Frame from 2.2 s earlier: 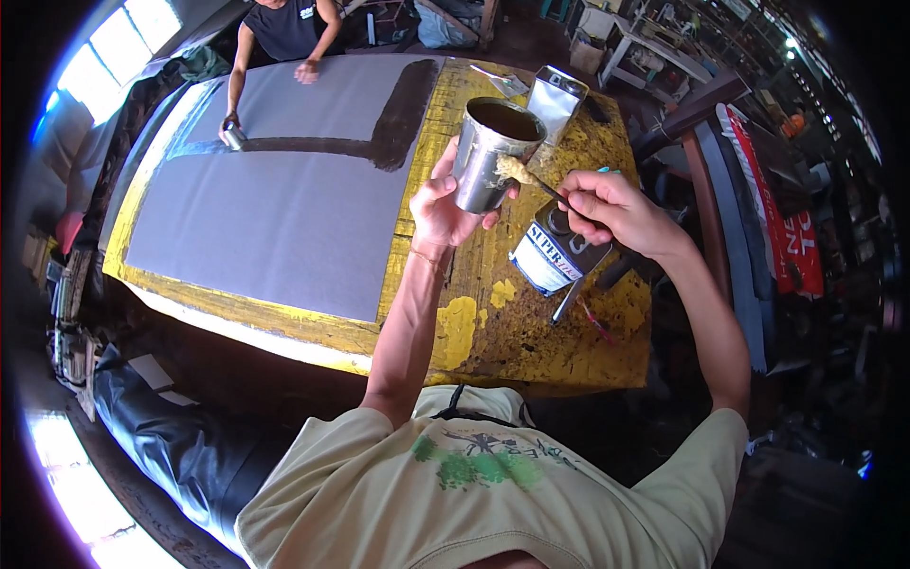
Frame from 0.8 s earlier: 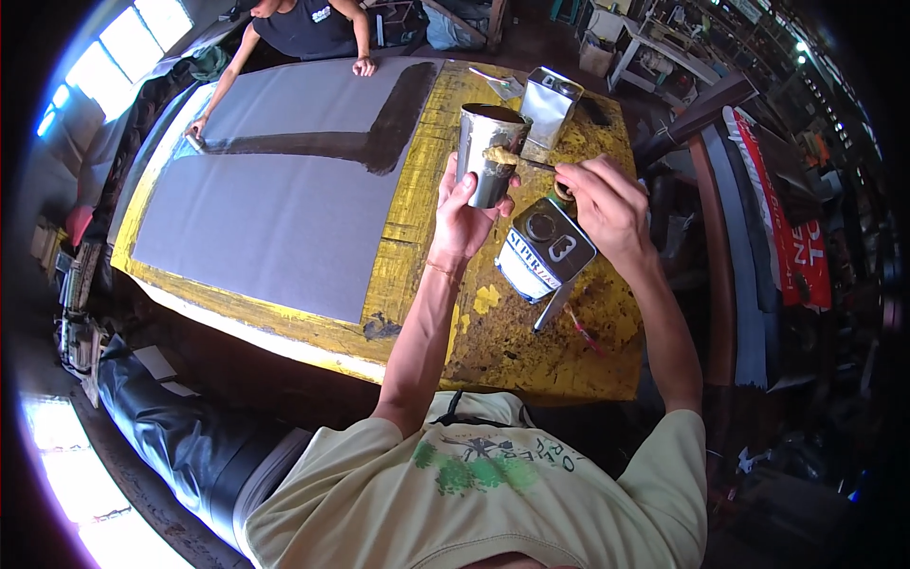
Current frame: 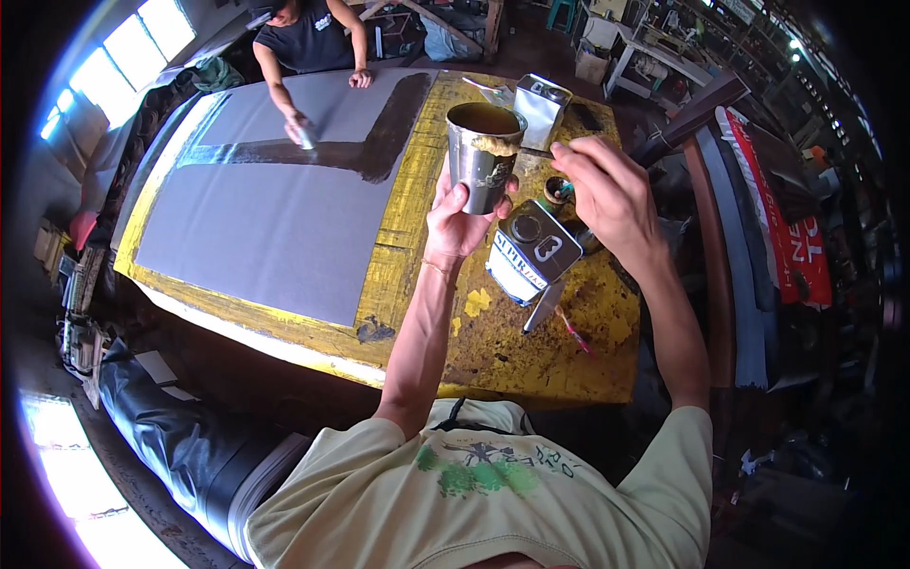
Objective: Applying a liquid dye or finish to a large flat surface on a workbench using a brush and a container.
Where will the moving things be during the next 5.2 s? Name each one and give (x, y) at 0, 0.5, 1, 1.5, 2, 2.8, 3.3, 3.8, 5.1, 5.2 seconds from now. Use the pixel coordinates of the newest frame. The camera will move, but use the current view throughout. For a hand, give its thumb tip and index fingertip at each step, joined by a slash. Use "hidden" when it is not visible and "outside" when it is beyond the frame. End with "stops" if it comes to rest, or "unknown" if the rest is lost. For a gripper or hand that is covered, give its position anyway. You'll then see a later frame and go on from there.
metal cup of amber liquid: (482, 155) (513, 154) (517, 156) (526, 157) (544, 164) (547, 172) (534, 162) (554, 170) (546, 164) (532, 164)
T-handled metal rod with glue-caked tip: (529, 152) (594, 188) (610, 168) (627, 159) (596, 183) (636, 196) (650, 217) (622, 162) (607, 198) (637, 219)
left hand: (453, 186)/(481, 142) (490, 207)/(493, 144) (509, 195)/(503, 156) (525, 188)/(509, 158) (516, 189)/(542, 158) (498, 181)/(558, 166) (492, 174)/(550, 155) (505, 175)/(570, 165) (498, 180)/(558, 157) (487, 178)/(550, 155)
right hand: (568, 166)/(557, 151) (608, 189)/(594, 196) (641, 183)/(640, 173) (646, 178)/(629, 184) (627, 184)/(629, 178) (662, 199)/(667, 194) (666, 215)/(652, 230) (650, 171)/(647, 161) (633, 202)/(625, 197) (647, 216)/(639, 233)

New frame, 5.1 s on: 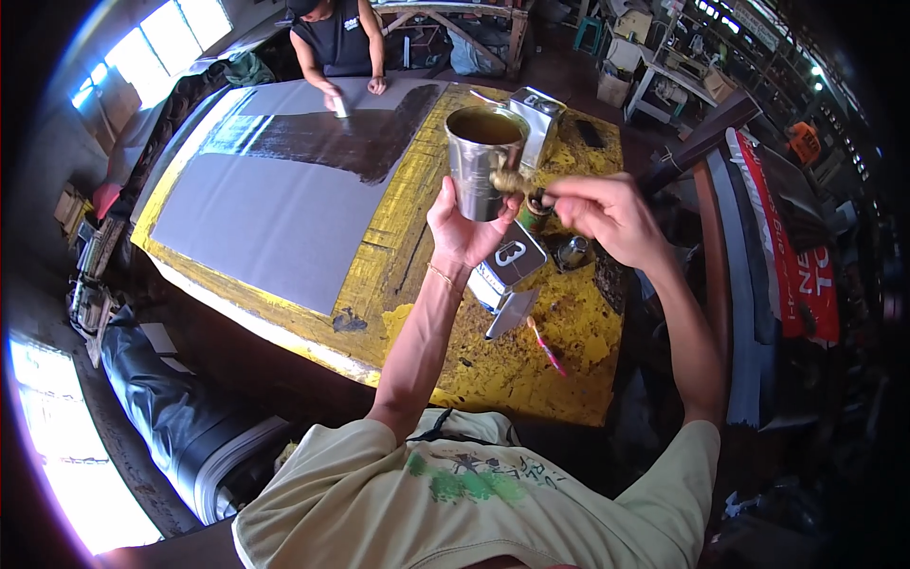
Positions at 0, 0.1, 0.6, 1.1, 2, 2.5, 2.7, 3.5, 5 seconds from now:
metal cup of amber liquid: (483, 161) (472, 161) (462, 183) (456, 185) (458, 178) (477, 165) (479, 164) (472, 154) (464, 140)
T-handled metal rod with glue-caked tip: (537, 192) (568, 213) (592, 163) (547, 189) (634, 167) (540, 153) (549, 147) (512, 155) (540, 163)
left hand: (432, 175)/(500, 155) (425, 174)/(493, 154) (430, 191)/(510, 167) (435, 191)/(496, 186) (415, 185)/(483, 176) (432, 169)/(501, 164) (436, 169)/(501, 162) (421, 158)/(485, 151) (428, 162)/(453, 143)
right hand: (568, 197)/(559, 191) (579, 210)/(571, 228) (615, 190)/(604, 164) (586, 193)/(572, 184) (638, 187)/(636, 184) (566, 166)/(553, 154) (579, 169)/(564, 172) (537, 166)/(527, 162) (557, 180)/(535, 182)

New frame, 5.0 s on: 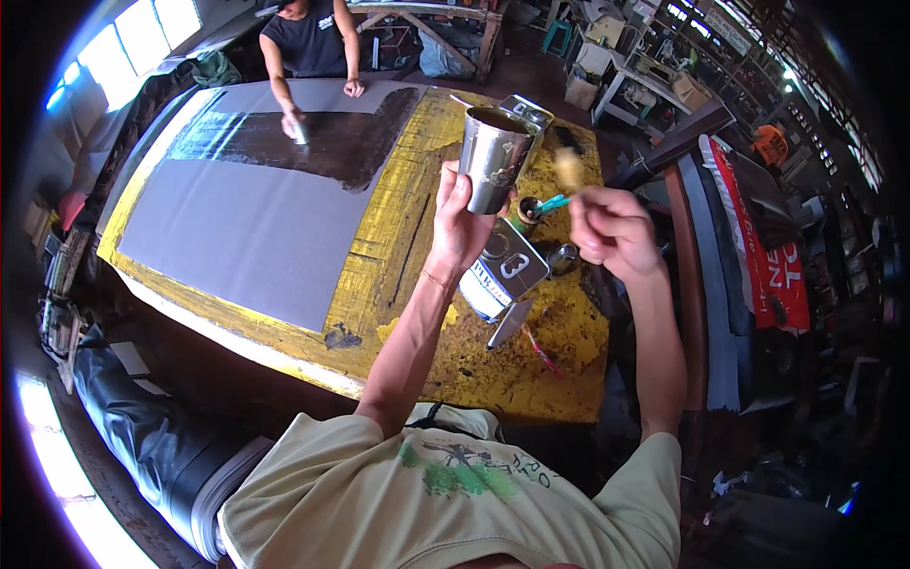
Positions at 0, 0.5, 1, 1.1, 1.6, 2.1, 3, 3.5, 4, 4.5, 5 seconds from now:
metal cup of amber liquid: (492, 158) (505, 156) (562, 168) (569, 170) (602, 167) (566, 142) (535, 137) (546, 150) (536, 144) (541, 155) (541, 150)
T-handled metal rod with glue-caked tip: (576, 189) (545, 201) (609, 201) (620, 205) (632, 208) (615, 212) (599, 218) (565, 240) (581, 217) (575, 214) (757, 237)
left hand: (458, 180)/(476, 159) (470, 181)/(490, 148) (578, 208)/(525, 174) (586, 208)/(530, 173) (556, 185)/(579, 173) (531, 167)/(551, 141) (516, 161)/(520, 131) (516, 169)/(529, 142) (507, 166)/(522, 140) (512, 186)/(520, 149) (516, 184)/(523, 144)
right hand: (591, 206)/(571, 207) (561, 210)/(569, 202) (553, 198)/(575, 173) (563, 198)/(578, 174) (611, 201)/(608, 178) (621, 215)/(607, 194) (605, 221)/(612, 206) (571, 237)/(570, 260) (604, 225)/(607, 214) (594, 217)/(584, 212) (717, 241)/(727, 212)

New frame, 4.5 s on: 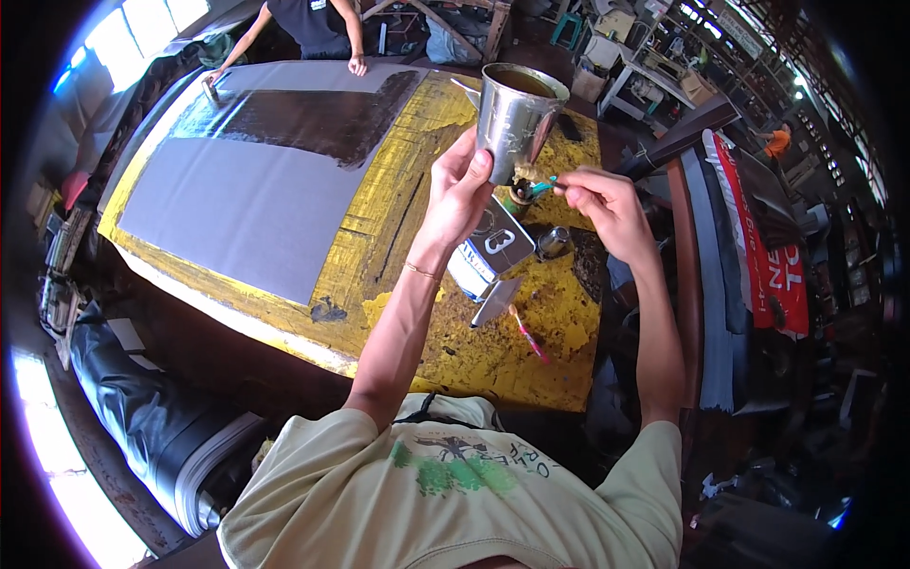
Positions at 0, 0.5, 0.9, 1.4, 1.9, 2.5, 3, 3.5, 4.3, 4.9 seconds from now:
metal cup of amber liquid: (516, 122) (516, 117) (534, 118) (527, 114) (523, 129) (493, 114) (462, 114) (434, 115) (404, 121) (407, 130)
T-handled metal rod with glue-caked tip: (555, 185) (747, 208) (574, 179) (575, 184) (630, 178) (584, 158) (488, 115) (466, 146) (409, 130) (383, 163)
left hand: (484, 151)/(498, 118) (487, 148)/(501, 114) (506, 147)/(514, 114) (501, 140)/(516, 115) (534, 172)/(521, 124) (508, 159)/(458, 110) (481, 154)/(418, 115) (451, 156)/(390, 116) (417, 156)/(363, 124) (419, 167)/(374, 132)
right hand: (574, 188)/(564, 183) (702, 211)/(713, 180) (589, 184)/(586, 176) (581, 205)/(580, 191) (629, 188)/(622, 175) (596, 164)/(582, 162) (534, 141)/(517, 123) (497, 148)/(481, 153) (437, 135)/(422, 138) (430, 170)/(426, 163)

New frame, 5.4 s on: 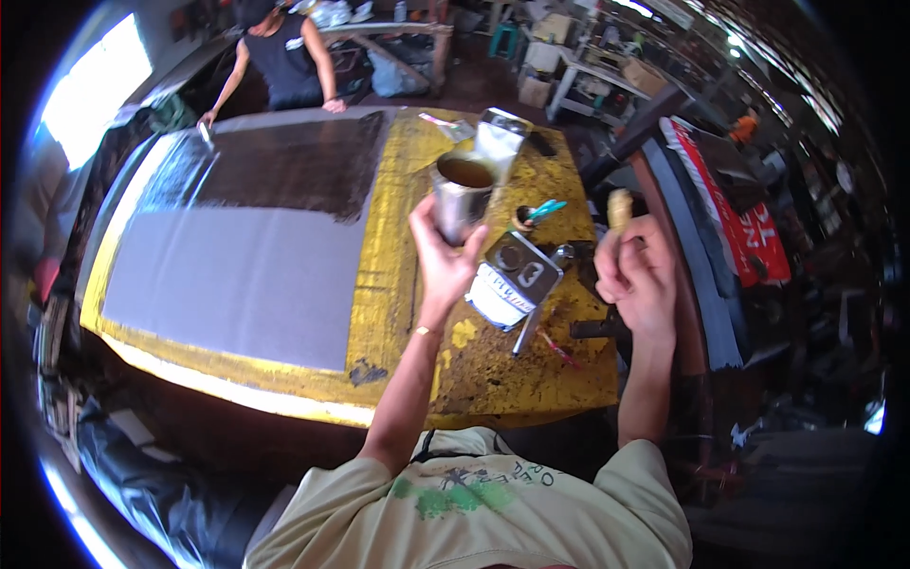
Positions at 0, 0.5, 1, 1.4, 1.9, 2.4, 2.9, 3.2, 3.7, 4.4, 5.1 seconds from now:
metal cup of amber liquid: (461, 196) (483, 235) (428, 286) (319, 320) (270, 374) (258, 369) (258, 383) (242, 398) (206, 400) (179, 389) (125, 344)
T-handled metal rod with glue-caked tip: (617, 235) (553, 339) (552, 343) (541, 356) (541, 356) (541, 356) (541, 356) (541, 356) hidden hidden hidden
left hand: (483, 228)/(434, 197) (500, 279)/(451, 222) (448, 324)/(400, 270) (354, 347)/(321, 300) (294, 393)/(264, 356) (270, 395)/(255, 356) (221, 390)/(231, 409) (225, 406)/(232, 409) (195, 439)/(199, 442) (178, 428)/(183, 429) (136, 369)/(127, 348)
right hand: (614, 254)/(604, 244) (544, 353)/(545, 350) (536, 355)/(535, 352) (468, 361)/(459, 369) (304, 372)/(286, 374) (291, 357)/(272, 359) (282, 368)/(263, 379) (267, 383)/(250, 394) (228, 386)/(219, 402) (196, 375)/(189, 391) (147, 338)/(137, 349)

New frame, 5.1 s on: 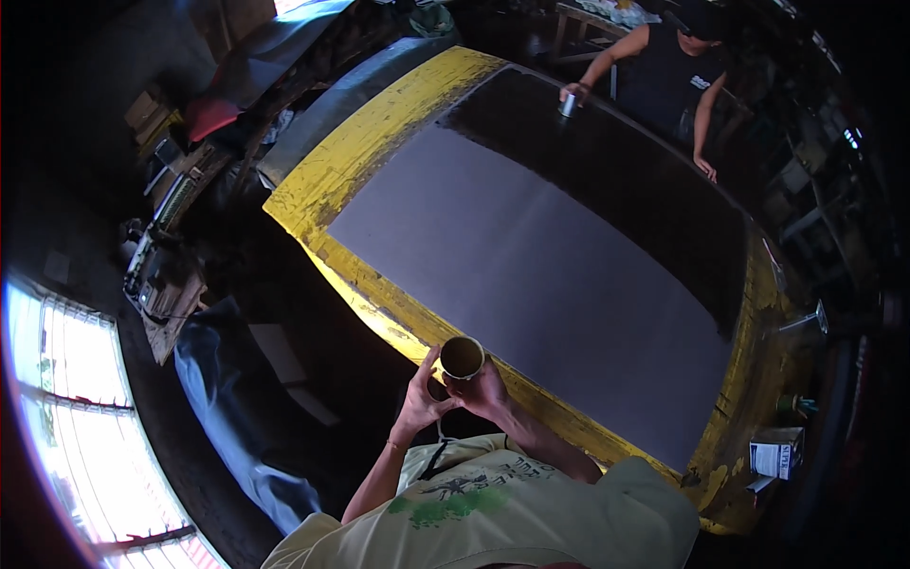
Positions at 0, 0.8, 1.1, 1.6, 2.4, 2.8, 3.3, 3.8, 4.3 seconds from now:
metal cup of amber liquid: (461, 361) (316, 204) (313, 209) (313, 209) (313, 209) (313, 209) (313, 209) hidden hidden
left hand: (463, 401)/(432, 348) (336, 227)/(314, 197) (318, 243)/(301, 210) (250, 188)/(224, 160) (407, 345)/(429, 320) (564, 437)/(589, 422) (711, 430)/(718, 428) (746, 462)/(750, 458) (774, 421)/(773, 419)
right hand: (480, 351)/(452, 357) (363, 277)/(352, 287) (336, 269)/(335, 276) (255, 190)/(252, 176) (403, 347)/(406, 350) (560, 444)/(561, 448) (775, 461)/(764, 472) (805, 391)/(806, 390) (807, 386)/(809, 386)

